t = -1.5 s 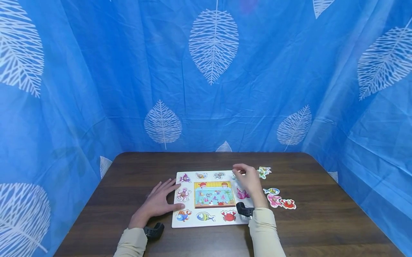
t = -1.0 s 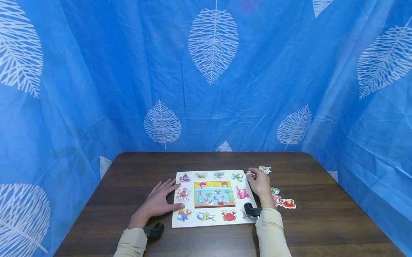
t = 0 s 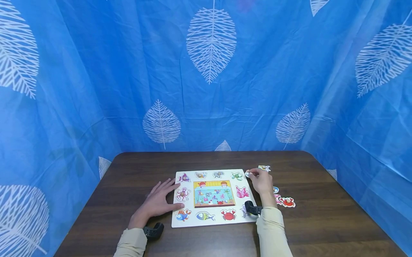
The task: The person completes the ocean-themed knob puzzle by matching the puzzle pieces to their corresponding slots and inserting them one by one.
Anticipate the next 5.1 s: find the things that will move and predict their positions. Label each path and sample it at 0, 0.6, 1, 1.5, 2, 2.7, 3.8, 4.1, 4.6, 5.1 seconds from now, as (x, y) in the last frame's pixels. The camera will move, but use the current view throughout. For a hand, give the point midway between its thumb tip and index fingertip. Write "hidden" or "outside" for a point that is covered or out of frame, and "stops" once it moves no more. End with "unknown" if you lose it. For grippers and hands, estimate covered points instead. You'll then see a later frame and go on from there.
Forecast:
orange and blue fish puzzle piece: (250, 174) (241, 173) (231, 175) (221, 179) (213, 186) (201, 196) (184, 213) stops
right hand: (252, 174) (241, 172) (230, 175) (220, 182) (211, 188) (200, 198) (183, 216) (181, 218) stops

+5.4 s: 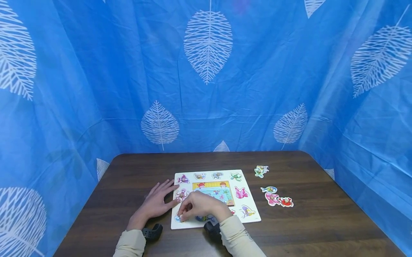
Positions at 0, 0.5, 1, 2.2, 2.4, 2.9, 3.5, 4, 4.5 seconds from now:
blue and yellow striped fish puzzle piece: (270, 189) (270, 189) (270, 189) (270, 189) (270, 189) (270, 189) (267, 188) (264, 185) (253, 181)
right hand: (181, 220) (192, 206) (213, 191) (253, 179) (260, 180) (268, 185) (271, 187) (267, 184) (254, 180)

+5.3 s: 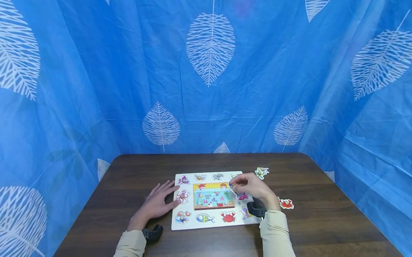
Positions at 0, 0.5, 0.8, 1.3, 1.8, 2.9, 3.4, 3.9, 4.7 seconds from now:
blue and yellow striped fish puzzle piece: (234, 190) (224, 197) (217, 203) (209, 211) (204, 218) stops
right hand: (233, 188) (224, 196) (217, 202) (208, 212) (203, 220) (213, 199) (231, 181) (246, 177) (263, 181)

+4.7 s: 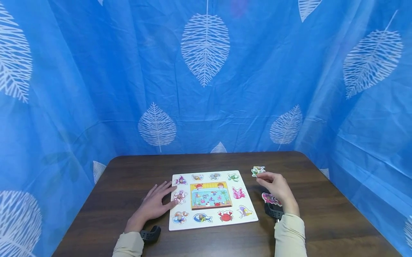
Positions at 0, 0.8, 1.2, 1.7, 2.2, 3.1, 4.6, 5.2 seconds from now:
red crab puzzle piece: (283, 202) (283, 202) (282, 201) (279, 198) (257, 196) (227, 210) (224, 215) (225, 215)
right hand: (260, 180) (276, 192) (283, 200) (280, 198) (258, 197) (230, 212) (225, 219) (231, 210)

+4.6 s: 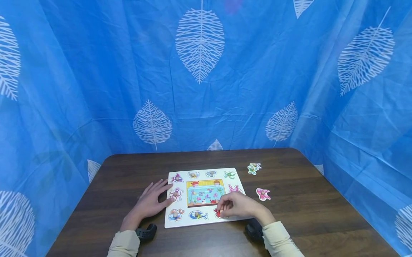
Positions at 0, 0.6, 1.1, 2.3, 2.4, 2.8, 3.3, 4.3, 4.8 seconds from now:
yellow and purple angelfish puzzle piece: (257, 166) (257, 166) (257, 166) (257, 166) (257, 166) (257, 166) (256, 164) (263, 174) (270, 181)
right hand: (221, 216) (228, 207) (246, 193) (264, 172) (263, 171) (260, 165) (257, 164) (265, 174) (273, 179)

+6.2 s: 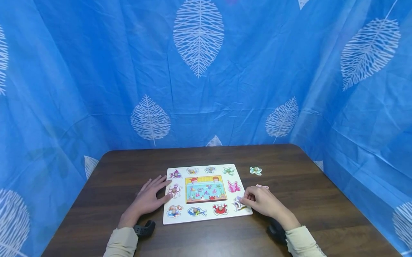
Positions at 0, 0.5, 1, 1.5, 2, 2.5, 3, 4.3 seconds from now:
pink fish puzzle piece: (262, 188) (262, 188) (262, 188) (262, 188) (262, 188) (262, 190) (262, 190) (235, 188)
right hand: (244, 202) (241, 204) (242, 206) (242, 200) (260, 182) (263, 188) (264, 190) (239, 191)

